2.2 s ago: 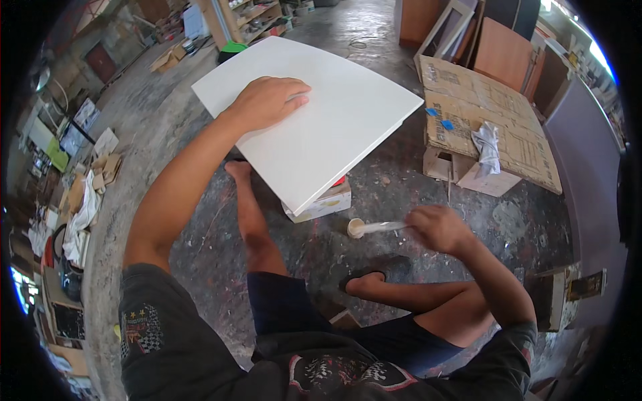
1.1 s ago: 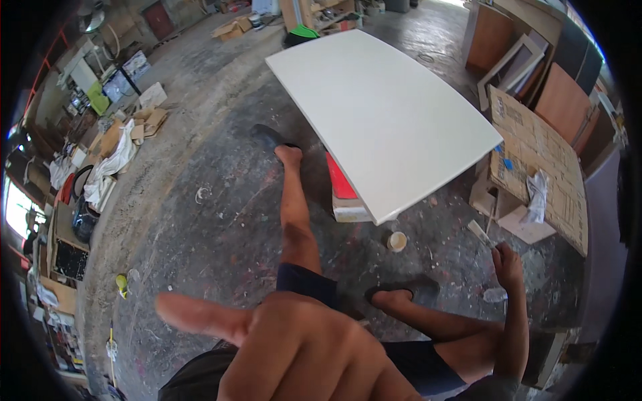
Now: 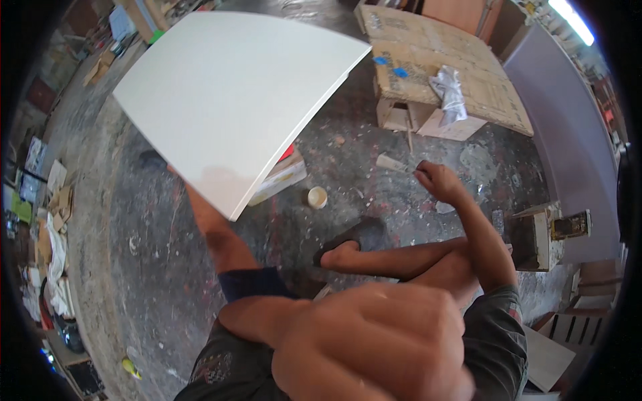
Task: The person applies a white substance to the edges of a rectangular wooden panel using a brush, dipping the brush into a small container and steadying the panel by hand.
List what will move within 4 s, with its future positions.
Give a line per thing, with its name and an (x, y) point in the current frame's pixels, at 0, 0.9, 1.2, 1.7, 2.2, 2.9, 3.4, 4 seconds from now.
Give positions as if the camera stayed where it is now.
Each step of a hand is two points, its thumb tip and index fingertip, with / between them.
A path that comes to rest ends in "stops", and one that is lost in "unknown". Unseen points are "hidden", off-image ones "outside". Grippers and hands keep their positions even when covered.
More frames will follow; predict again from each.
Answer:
small paintbrush with white bristles: (403, 168) (400, 168) (399, 169) (392, 169) (395, 157) (387, 151) (350, 172) (327, 192)
left hand: outside (390, 383)/(508, 387) (394, 355)/(460, 381) (319, 360)/(331, 349) (315, 351)/(310, 348) (276, 366)/(275, 366) (298, 331)/(313, 329) (324, 320)/(332, 316)
right hand: (418, 174)/(420, 172) (413, 175)/(415, 173) (413, 175)/(414, 173) (405, 174)/(409, 172) (405, 162)/(411, 158) (399, 153)/(408, 151) (363, 169)/(367, 165) (334, 190)/(333, 189)

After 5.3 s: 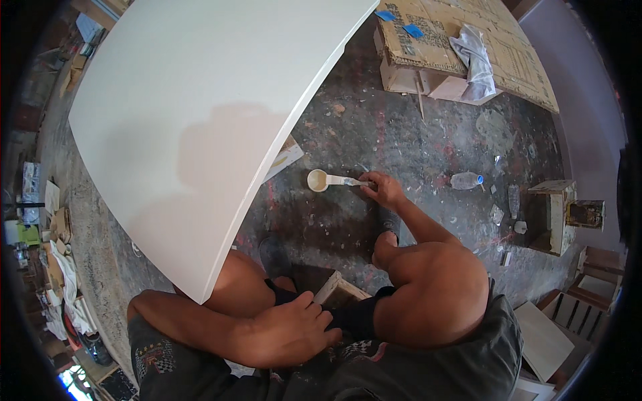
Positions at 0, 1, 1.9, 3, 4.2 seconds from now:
small paintbrush with white bristles: (347, 181) (353, 175) (375, 157) (270, 262) (284, 252)
left hand: (315, 341)/(330, 333) (312, 341)/(326, 332) (309, 351)/(314, 343) (290, 321)/(295, 316) (291, 319)/(297, 313)
right hand: (364, 188)/(363, 179) (364, 179)/(364, 174) (394, 167)/(391, 158) (320, 261)/(301, 243) (331, 250)/(314, 231)

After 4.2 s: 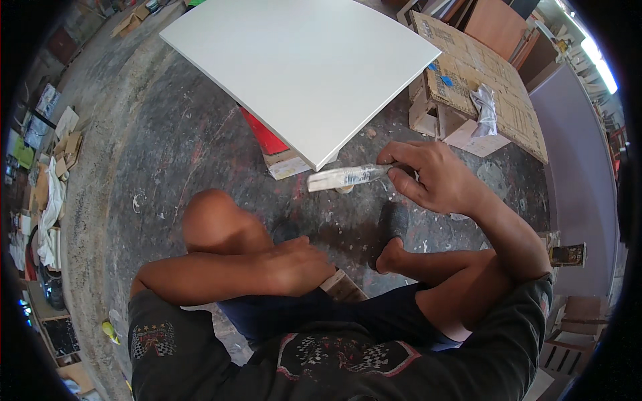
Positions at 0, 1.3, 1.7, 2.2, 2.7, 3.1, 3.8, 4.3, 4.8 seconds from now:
small paintbrush with white bristles: (361, 174) (364, 182) (361, 183) (362, 181) (361, 181) (359, 180) (359, 175) (361, 175) (348, 175)
right hand: (399, 174)/(389, 161) (397, 195)/(388, 179) (395, 192)/(386, 175) (396, 195)/(387, 178) (396, 187)/(386, 171) (394, 175)/(384, 164) (393, 175)/(384, 162) (392, 177)/(386, 162) (383, 170)/(373, 157)

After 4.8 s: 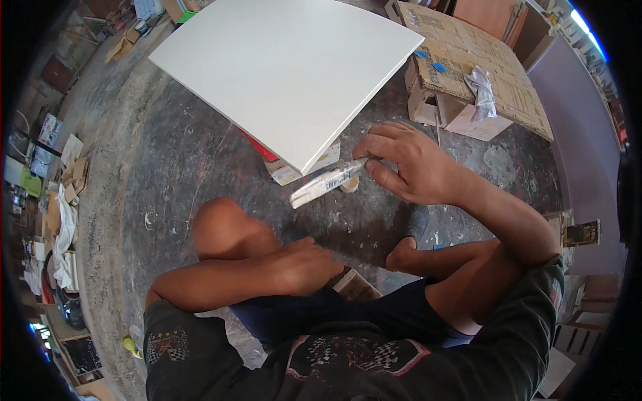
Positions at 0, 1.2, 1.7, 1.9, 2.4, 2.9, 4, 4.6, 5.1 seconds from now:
small paintbrush with white bristles: (341, 175) (368, 180) (419, 113) (432, 97) (405, 109) (388, 113) (399, 119) (432, 90) (420, 93)
right hand: (376, 167)/(365, 155) (396, 175)/(385, 165) (442, 121)/(429, 120) (451, 110)/(439, 113) (423, 120)/(414, 120) (408, 125)/(401, 121) (425, 126)/(418, 121) (443, 108)/(439, 104) (441, 106)/(435, 103)

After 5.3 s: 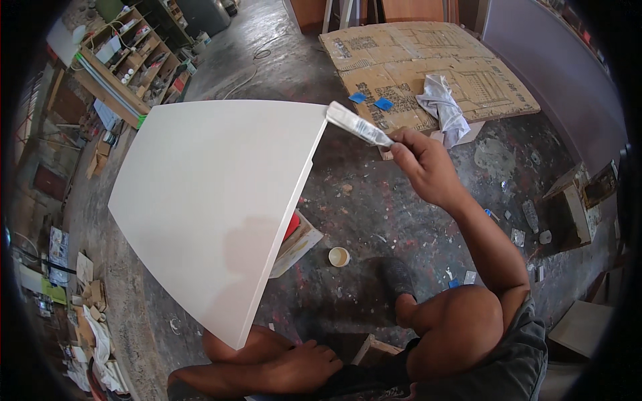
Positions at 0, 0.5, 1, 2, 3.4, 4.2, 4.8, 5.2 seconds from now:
small paintbrush with white bristles: (370, 133) (366, 147) (376, 118) (355, 150) (337, 170) (328, 230) (305, 302) (307, 300)
right hand: (395, 150)/(391, 147) (397, 157)/(391, 155) (402, 132)/(399, 132) (369, 167)/(367, 162) (354, 185)/(345, 196) (347, 247)/(341, 251) (338, 303)/(335, 304) (341, 305)/(338, 305)

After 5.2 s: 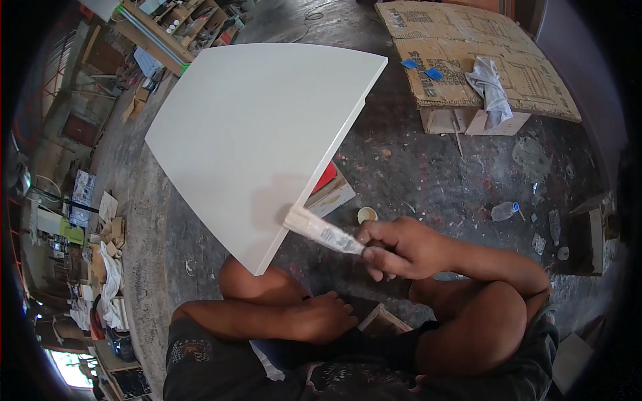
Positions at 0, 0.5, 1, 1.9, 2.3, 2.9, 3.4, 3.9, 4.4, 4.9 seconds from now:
small paintbrush with white bristles: (337, 240) (358, 200) (347, 232) (373, 185) (407, 137) (389, 202) (376, 214) (383, 214) (393, 213) (397, 217)
right hand: (369, 250)/(366, 251) (382, 233)/(375, 235) (377, 248)/(375, 253) (401, 208)/(396, 212) (425, 162)/(420, 169) (402, 206)/(401, 200) (382, 216)/(382, 216) (397, 218)/(393, 210) (411, 217)/(408, 209) (410, 216)/(412, 215)

